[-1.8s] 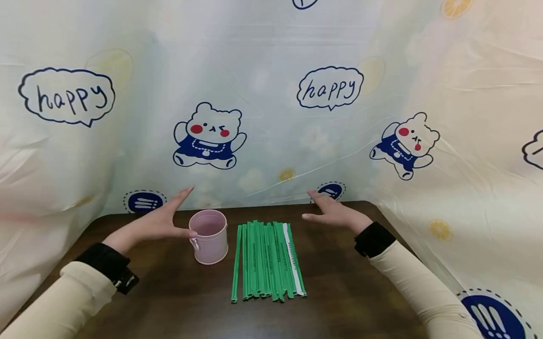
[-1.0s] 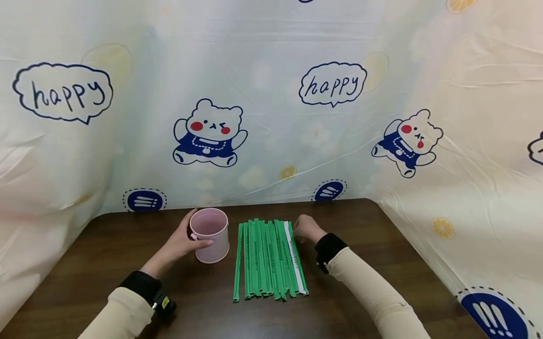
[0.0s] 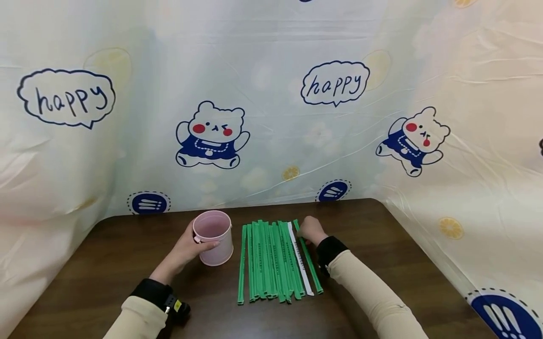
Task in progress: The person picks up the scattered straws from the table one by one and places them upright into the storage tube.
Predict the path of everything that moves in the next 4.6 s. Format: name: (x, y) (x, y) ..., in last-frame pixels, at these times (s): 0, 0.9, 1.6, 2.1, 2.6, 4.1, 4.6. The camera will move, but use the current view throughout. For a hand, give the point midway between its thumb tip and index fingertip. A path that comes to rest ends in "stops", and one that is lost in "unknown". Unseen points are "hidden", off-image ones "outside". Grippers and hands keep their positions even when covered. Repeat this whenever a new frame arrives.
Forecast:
green wrapped straw: (308, 255) (312, 215) (285, 173) (259, 162) (234, 165) (210, 209) (209, 213)
right hand: (293, 235) (303, 191) (279, 151) (251, 141) (225, 145) (200, 195) (198, 201)

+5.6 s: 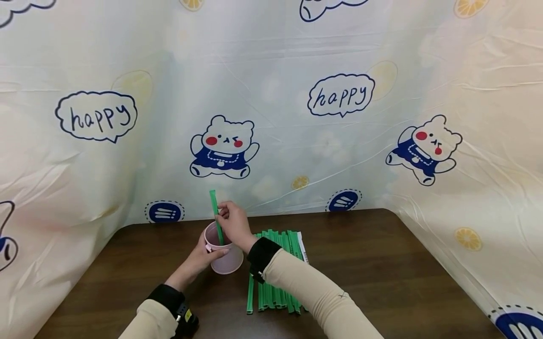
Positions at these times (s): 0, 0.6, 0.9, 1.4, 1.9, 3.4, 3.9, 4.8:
white wrapped straw: (303, 249) (303, 249) (303, 249) (303, 249) (303, 249) (305, 257) (309, 237) (278, 176)
right hand: (208, 213) (216, 209) (240, 199) (268, 206) (282, 225) (297, 234) (302, 211) (278, 153)

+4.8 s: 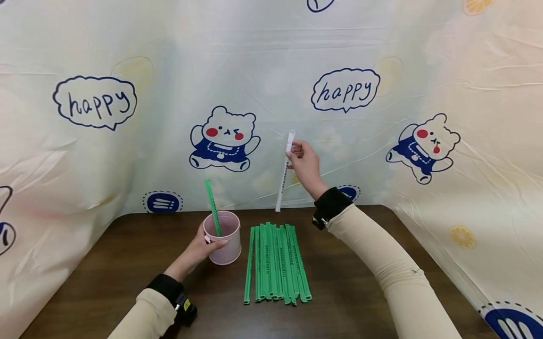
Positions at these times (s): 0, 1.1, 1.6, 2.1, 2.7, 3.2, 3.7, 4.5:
white wrapped straw: (284, 171) (227, 183) (222, 198) (221, 211) stops
right hand: (280, 148) (220, 156) (212, 178) (210, 195) (210, 199) (210, 203) (228, 198) (277, 216)

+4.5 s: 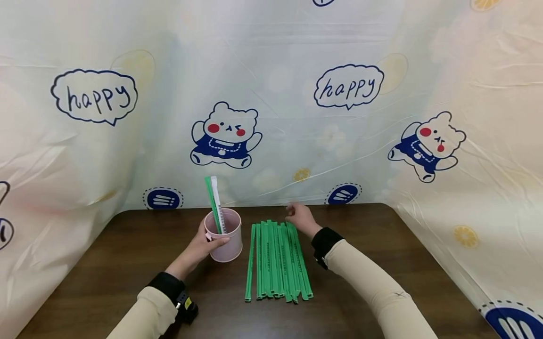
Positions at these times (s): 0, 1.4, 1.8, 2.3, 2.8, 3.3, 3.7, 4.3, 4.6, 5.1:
green wrapped straw: (302, 261) (306, 259) (311, 249) (312, 214) (309, 185) (293, 159) (268, 159) (236, 165) (231, 185) (230, 202)
right hand: (279, 215) (290, 239) (296, 230) (301, 190) (301, 162) (286, 138) (259, 138) (228, 146) (223, 165) (221, 187)

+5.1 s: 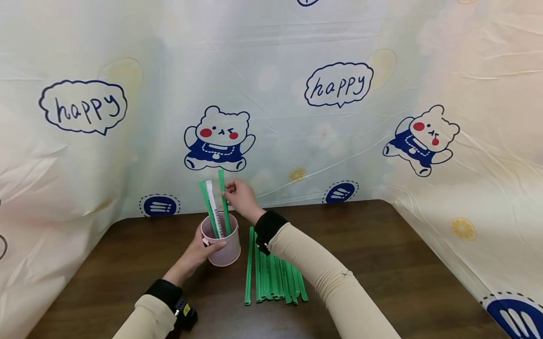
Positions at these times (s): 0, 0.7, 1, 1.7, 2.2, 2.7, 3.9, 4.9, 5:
green wrapped straw: (301, 282) (301, 282) (301, 282) (301, 282) (301, 282) (295, 256) (294, 215) (282, 167) (276, 166)
right hand: (215, 191) (212, 202) (225, 198) (292, 225) (286, 237) (288, 238) (289, 192) (282, 147) (275, 146)

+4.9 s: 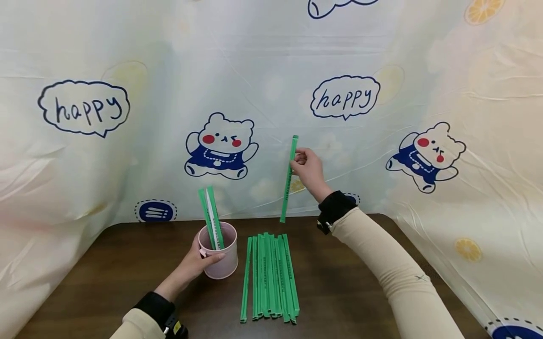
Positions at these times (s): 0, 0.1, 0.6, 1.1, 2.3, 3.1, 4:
green wrapped straw: (288, 179) (282, 177) (247, 187) (239, 178) (222, 218) stops
right hand: (285, 156) (279, 154) (244, 162) (234, 157) (213, 205) (235, 195) (280, 247)

